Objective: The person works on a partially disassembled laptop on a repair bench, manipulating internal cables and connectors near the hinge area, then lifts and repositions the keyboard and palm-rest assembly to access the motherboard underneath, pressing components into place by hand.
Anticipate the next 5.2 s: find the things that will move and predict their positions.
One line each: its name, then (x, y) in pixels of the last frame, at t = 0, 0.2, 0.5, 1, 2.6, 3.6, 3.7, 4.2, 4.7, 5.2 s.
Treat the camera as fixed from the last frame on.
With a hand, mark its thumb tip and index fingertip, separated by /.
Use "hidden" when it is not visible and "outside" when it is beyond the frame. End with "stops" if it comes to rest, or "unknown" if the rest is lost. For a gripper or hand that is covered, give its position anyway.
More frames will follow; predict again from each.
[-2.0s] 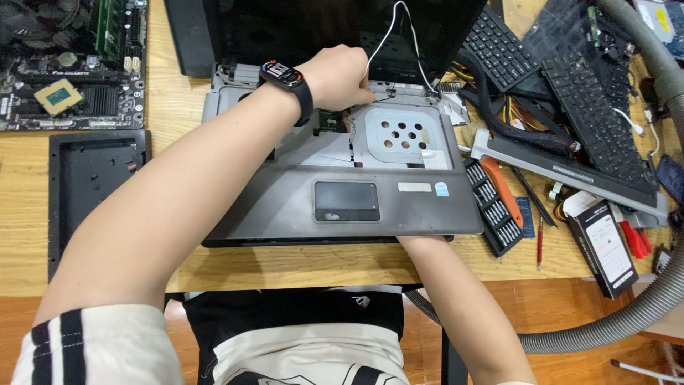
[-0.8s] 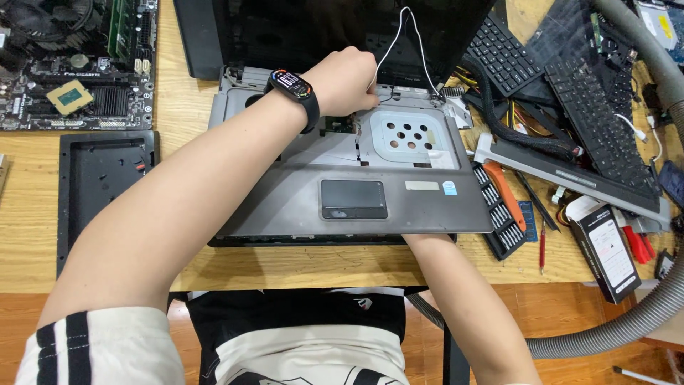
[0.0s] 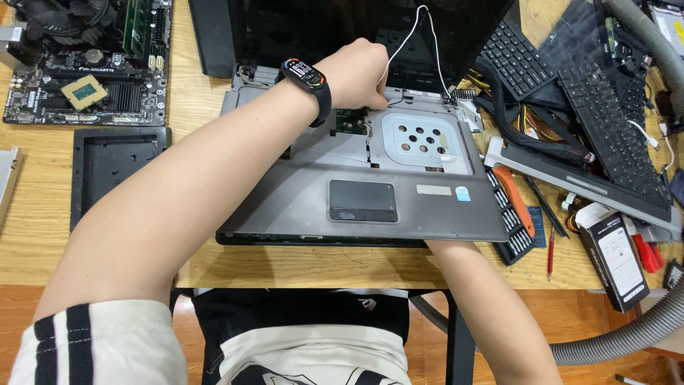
gray laptop palm-rest cover with touchpad: (358, 164) (360, 163) (364, 157) (366, 155) (365, 151) (352, 159) stops
thin white antenna cable: (421, 15) (421, 14) (423, 10) (436, 5) outside (409, 35) (405, 50) (408, 46) (402, 55) (399, 88)
left hand: (382, 105)/(376, 97) (381, 104)/(375, 97) (370, 91)/(379, 92) (376, 88)/(385, 95) (379, 82)/(389, 73) (334, 228)/(328, 217) stops
right hand: (386, 253)/(387, 238) (386, 254)/(387, 239) (378, 252)/(380, 236) (380, 241)/(382, 225) (383, 230)/(387, 213) (378, 192)/(383, 171) (384, 195)/(385, 179) (401, 188)/(405, 167) (379, 190)/(381, 171) (389, 203)/(390, 187)

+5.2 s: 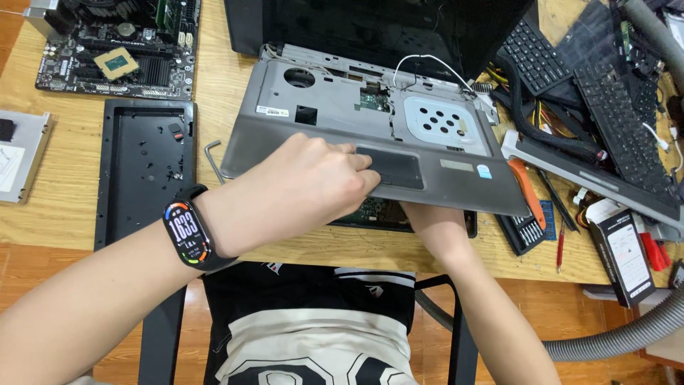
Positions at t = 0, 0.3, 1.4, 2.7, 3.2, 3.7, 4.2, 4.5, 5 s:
gray laptop palm-rest cover with touchpad: (374, 136) (375, 120) (381, 117) (377, 123) (375, 128) (371, 130) (371, 136) (369, 132) (374, 131)
thin white antenna cable: (425, 57) (423, 51) (409, 80) (403, 87) stops
left hand: (355, 191)/(348, 184) (363, 177)/(354, 166) (371, 164)/(356, 154) (364, 174)/(362, 159) (361, 184)/(366, 163) (358, 191)/(362, 170) (360, 207)/(375, 182) (362, 231)/(358, 220) (362, 196)/(356, 190)
right hand: (400, 185)/(402, 169) (395, 151)/(393, 143) (401, 142)/(404, 130) (402, 234)/(396, 226) (409, 243)/(404, 228) (390, 173)/(392, 162) (400, 186)/(399, 174) (396, 190)/(396, 176) (391, 187)/(396, 171)

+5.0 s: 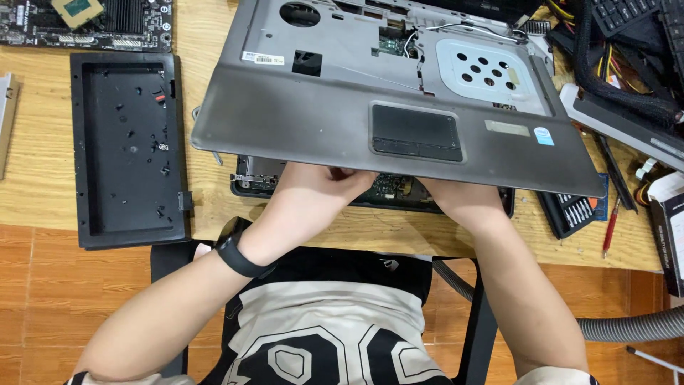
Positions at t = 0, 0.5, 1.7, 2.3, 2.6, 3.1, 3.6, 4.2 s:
gray laptop palm-rest cover with touchpad: (393, 90) (395, 91) (396, 91) (385, 99) stops
left hand: (375, 174)/(368, 165) (375, 173)/(372, 173) (378, 176)/(379, 177) (354, 191)/(352, 177) (362, 189)/(358, 177) (347, 193)/(375, 163) (359, 196)/(354, 175) (348, 194)/(344, 182)

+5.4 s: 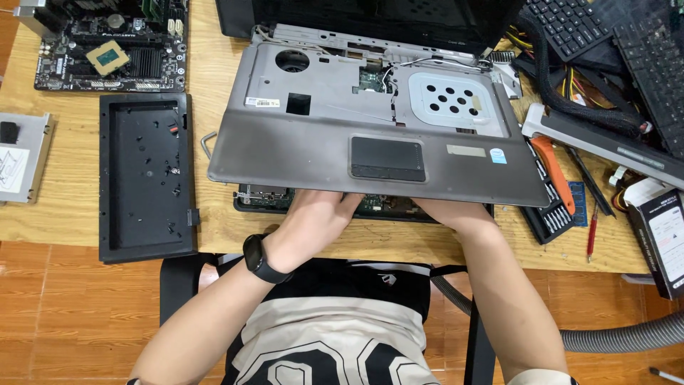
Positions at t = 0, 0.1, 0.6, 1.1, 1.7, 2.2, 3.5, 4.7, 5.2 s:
left hand: (361, 192)/(364, 177) (367, 194)/(365, 175) (365, 193)/(366, 178) (365, 188)/(361, 171) (337, 200)/(331, 190) (339, 188)/(345, 178) (343, 181)/(348, 172) stops
right hand: (394, 171)/(398, 145) (393, 171)/(398, 145) (400, 170)/(400, 154) (412, 163)/(406, 156) (409, 177)/(411, 163) (403, 184)/(407, 170) stops

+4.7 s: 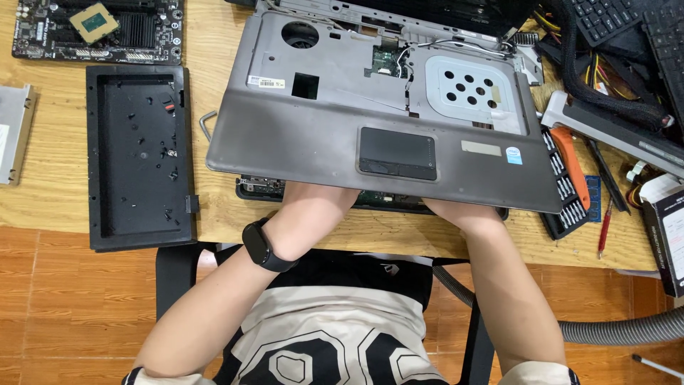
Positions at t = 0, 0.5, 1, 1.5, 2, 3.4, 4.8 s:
left hand: (357, 169)/(358, 157) (356, 166)/(356, 158) (359, 167)/(359, 155) (367, 161)/(366, 149) (374, 167)/(369, 151) (365, 162)/(364, 153) (367, 161)/(364, 152)

